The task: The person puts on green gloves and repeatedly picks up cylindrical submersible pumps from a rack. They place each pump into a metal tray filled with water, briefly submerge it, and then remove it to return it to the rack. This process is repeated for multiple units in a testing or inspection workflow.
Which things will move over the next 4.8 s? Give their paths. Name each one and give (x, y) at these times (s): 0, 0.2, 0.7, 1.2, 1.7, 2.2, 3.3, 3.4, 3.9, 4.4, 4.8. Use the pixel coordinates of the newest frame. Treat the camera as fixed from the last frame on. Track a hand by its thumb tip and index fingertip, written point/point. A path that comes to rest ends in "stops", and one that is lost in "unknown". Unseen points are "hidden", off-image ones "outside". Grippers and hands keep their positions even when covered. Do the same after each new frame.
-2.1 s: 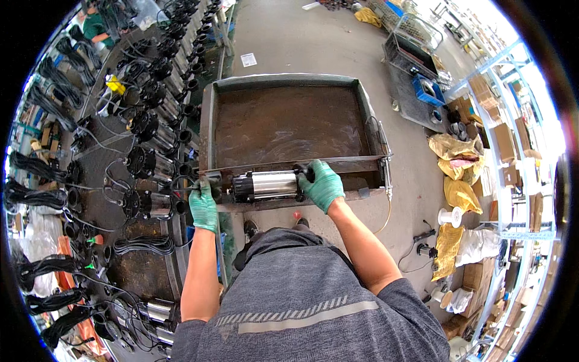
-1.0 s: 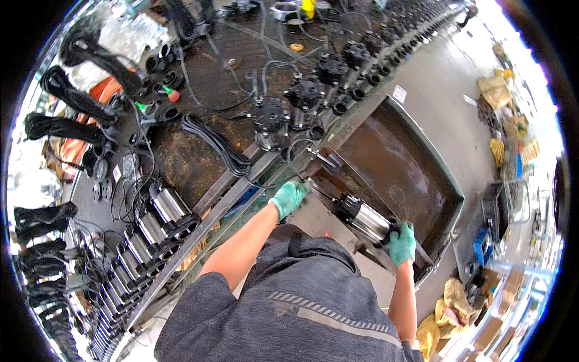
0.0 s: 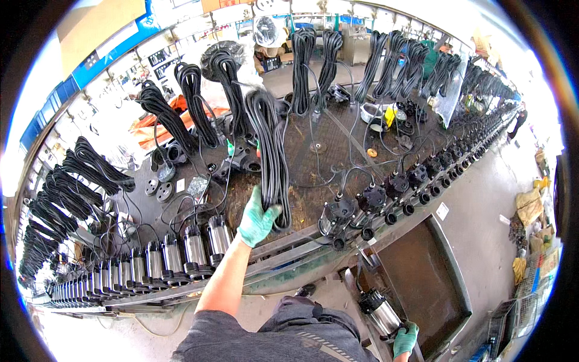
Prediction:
steel and black submersible pump: (382, 315) (380, 312) (381, 314) (383, 315) (298, 247) (246, 228) (259, 234) stops
coiled black power cable: (270, 156) (248, 100) (262, 78) (386, 120) stops
steel and black submersible pump with red tag: (337, 217) (337, 217) (337, 217) (337, 217) (337, 217) (337, 217) (340, 234) (356, 253) (375, 314) (374, 313) (373, 306)
left hand: (276, 206)/(264, 181) (265, 159)/(250, 140) (262, 122)/(255, 109) (309, 230)/(314, 231) (192, 183)/(217, 183) (214, 197)/(222, 195) (355, 219)/(354, 231) (362, 228)/(357, 246) (365, 270)/(362, 278) (369, 288)/(365, 279) (369, 302)/(369, 283)
right hand: (403, 331)/(405, 324) (403, 331)/(404, 324) (403, 330)/(405, 323) (404, 332)/(404, 321) (331, 279)/(329, 274) (257, 247)/(258, 244) (368, 298)/(363, 294) (365, 293)/(367, 286) (398, 337)/(405, 330) (395, 344)/(402, 342) outside

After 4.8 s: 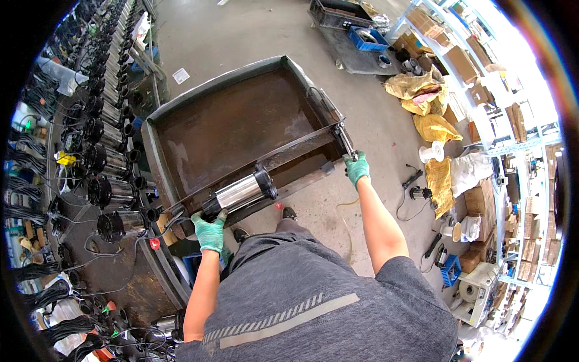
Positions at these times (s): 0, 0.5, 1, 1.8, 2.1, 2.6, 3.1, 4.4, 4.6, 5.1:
steel and black submersible pump with red tag: (240, 194) (236, 195) (236, 196) (236, 195) (237, 194) (239, 194) (248, 186) (247, 180) (247, 182) (240, 192)
metal T-handle tool: (344, 145) (312, 155) (283, 179) (283, 178) (283, 178) (285, 176) (291, 174) (293, 162) (294, 166) (285, 178)
right hand: (345, 157)/(352, 156) (320, 156)/(317, 152) (286, 178)/(281, 175) (283, 171)/(283, 179) (281, 166)/(286, 178) (278, 165)/(288, 179) (295, 168)/(289, 172) (294, 161)/(290, 161) (291, 155)/(290, 165) (287, 164)/(284, 172)

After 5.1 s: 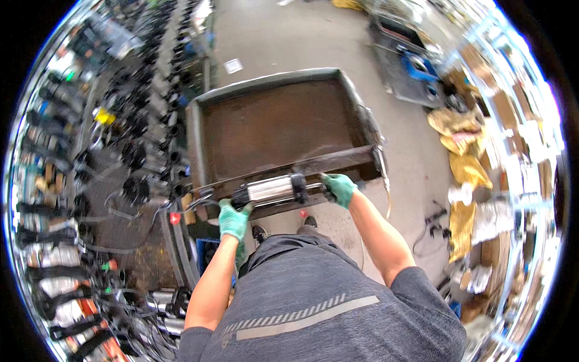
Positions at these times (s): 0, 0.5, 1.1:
air gun with hose: (381, 166) (376, 164) (348, 192)
right hand: (322, 174)/(317, 181) (370, 174)/(383, 169) (336, 175)/(331, 178)

